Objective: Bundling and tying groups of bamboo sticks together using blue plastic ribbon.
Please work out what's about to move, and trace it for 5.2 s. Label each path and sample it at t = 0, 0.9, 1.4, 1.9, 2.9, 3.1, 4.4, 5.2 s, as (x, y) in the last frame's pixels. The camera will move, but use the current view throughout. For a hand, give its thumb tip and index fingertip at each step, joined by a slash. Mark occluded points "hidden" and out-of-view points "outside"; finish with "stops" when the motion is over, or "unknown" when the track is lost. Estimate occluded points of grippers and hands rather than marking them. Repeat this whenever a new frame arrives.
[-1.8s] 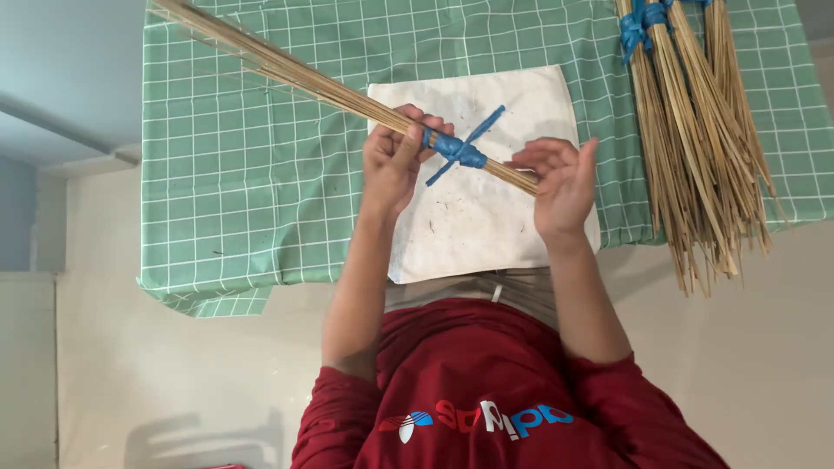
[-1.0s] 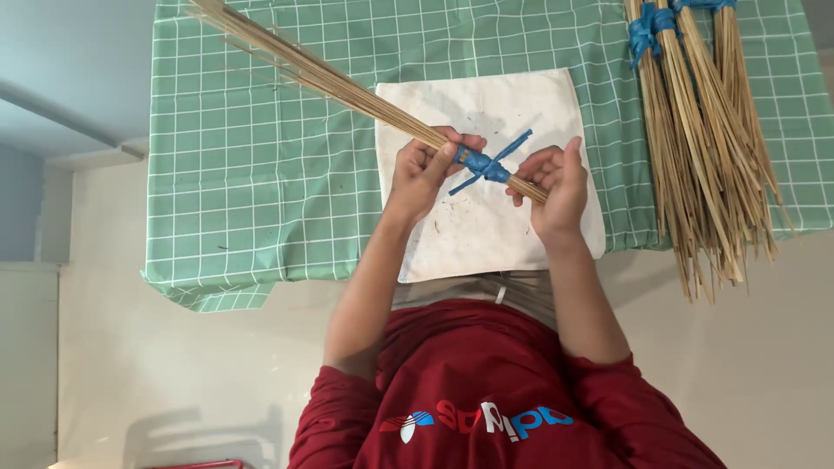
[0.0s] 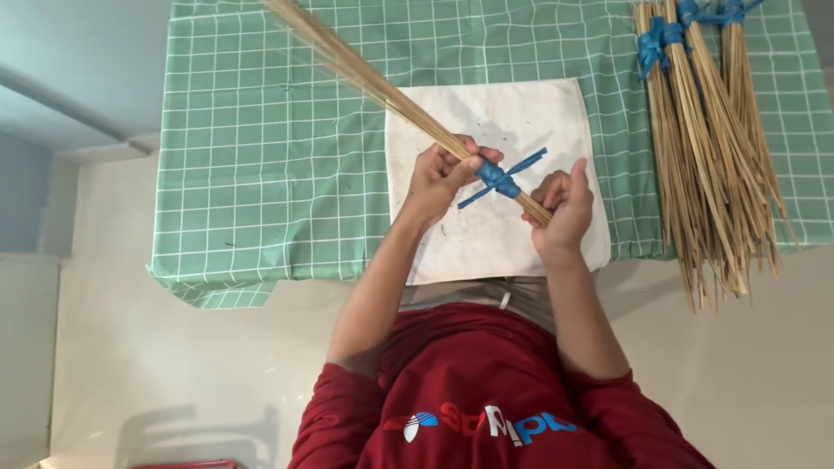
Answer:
thin bamboo stick bundle tied with blue ribbon: (410, 112) (384, 109) (423, 138) (438, 134) (757, 130) (774, 100) (628, 133) (628, 133)
thick bamboo stick bundle: (725, 111) (725, 111) (725, 111) (725, 111) (725, 111) (725, 111) (728, 97) (793, 56)
blue plastic ribbon: (688, 10) (688, 10) (688, 10) (688, 10) (688, 10) (688, 10) (688, 10) outside
left hand: (481, 159)/(477, 150) (434, 136)/(457, 122) (388, 127)/(383, 105) (406, 146)/(392, 104) (459, 186)/(467, 166) (445, 184)/(453, 167) stops
right hand: (587, 163)/(549, 208) (523, 191)/(521, 184) (585, 180)/(585, 188) (606, 182)/(600, 203) outside (819, 60)/(801, 22) (716, 99)/(740, 107) (779, 29)/(829, 4)

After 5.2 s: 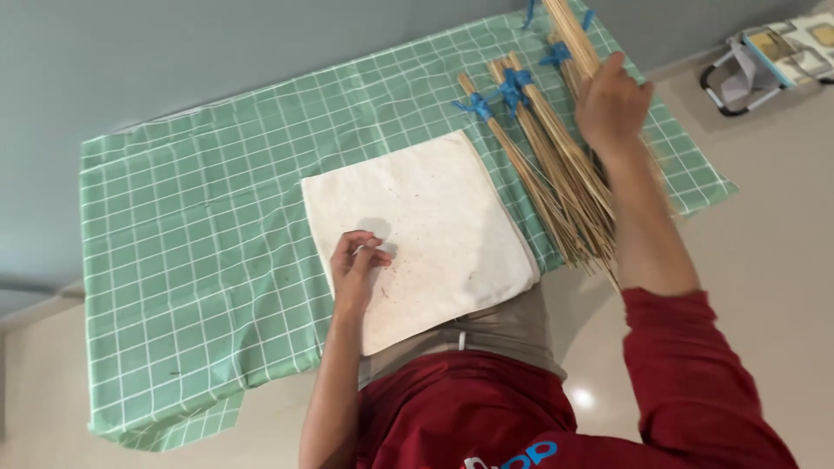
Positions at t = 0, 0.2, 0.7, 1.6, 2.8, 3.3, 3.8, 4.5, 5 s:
thick bamboo stick bundle: (606, 98) (580, 89) (446, 233) (420, 272) (427, 287) (466, 278) (454, 218) (413, 215) (422, 209)
blue plastic ribbon: (532, 10) outside (328, 187) (336, 213) (306, 189) (235, 210) (365, 226) (359, 258) (398, 267)
left hand: (374, 247)/(374, 234) (382, 245)/(380, 232) (318, 213)/(311, 211) (319, 226)/(332, 200) (308, 208)/(329, 193) (261, 208)/(260, 196) (365, 252)/(370, 269) (407, 263)/(414, 267) (431, 279)/(442, 259)
right hand: (595, 77)/(619, 56) (565, 98)/(583, 76) (464, 236)/(444, 219) (445, 290)/(436, 260) (453, 305)/(446, 275) (490, 292)/(486, 266) (447, 219)/(440, 192) (414, 216)/(415, 196) (426, 258)/(423, 244)

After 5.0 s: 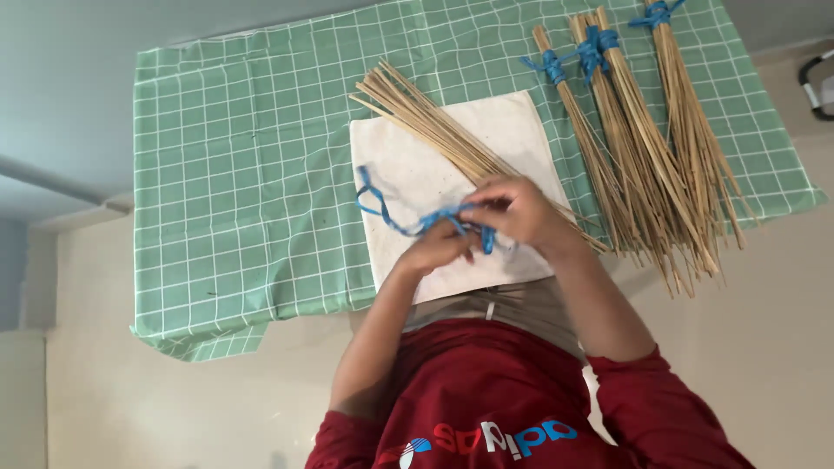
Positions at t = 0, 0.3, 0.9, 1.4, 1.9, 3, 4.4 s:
thick bamboo stick bundle: (472, 156) (472, 156) (464, 155) (464, 154) (470, 146) (358, 154) (374, 100)
blue plastic ribbon: (437, 218) (560, 77) (541, 86) stops
left hand: (468, 234)/(482, 215) (423, 217)/(430, 186) (392, 193)/(399, 186) (390, 199)/(395, 194) (395, 200)/(401, 193) (314, 149)/(324, 135) (342, 90)/(343, 80)
right hand: (470, 208)/(469, 194) (678, 28)/(678, 26) (474, 193)/(497, 155) (481, 183)/(495, 166) (489, 164)/(496, 141) (485, 164)/(481, 164) (460, 208)/(451, 191)

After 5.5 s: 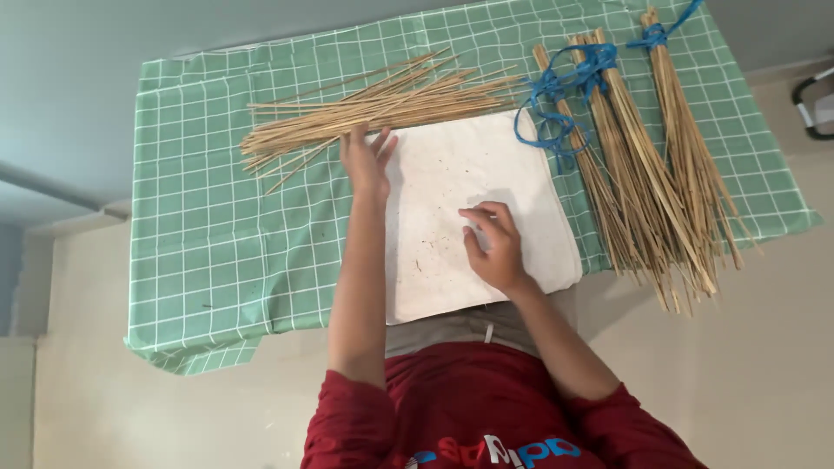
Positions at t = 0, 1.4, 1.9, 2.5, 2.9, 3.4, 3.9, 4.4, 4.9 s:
bamboo stick bundle: (685, 130) (722, 124) (593, 95) (424, 211) (438, 219) (445, 235) (452, 232) (488, 201) (500, 184)
blue plastic ribbon: (654, 35) hidden hidden (358, 141) (383, 144) (353, 160) (347, 145) (297, 149) (348, 116)
left hand: (362, 125)/(342, 132) (390, 151)/(390, 138) (382, 141)/(388, 127) (335, 152)/(343, 122) (357, 149)/(378, 135) (297, 130)/(304, 107) (336, 141)/(359, 132) (300, 135)/(325, 133) (336, 85)/(342, 105)
right hand: (469, 227)/(461, 211) (712, 121)/(742, 89) (557, 101)/(573, 58) (476, 276)/(462, 231) (476, 273)/(465, 246) (492, 285)/(483, 252) (488, 280)/(479, 252) (505, 236)/(503, 218) (497, 208)/(492, 196)

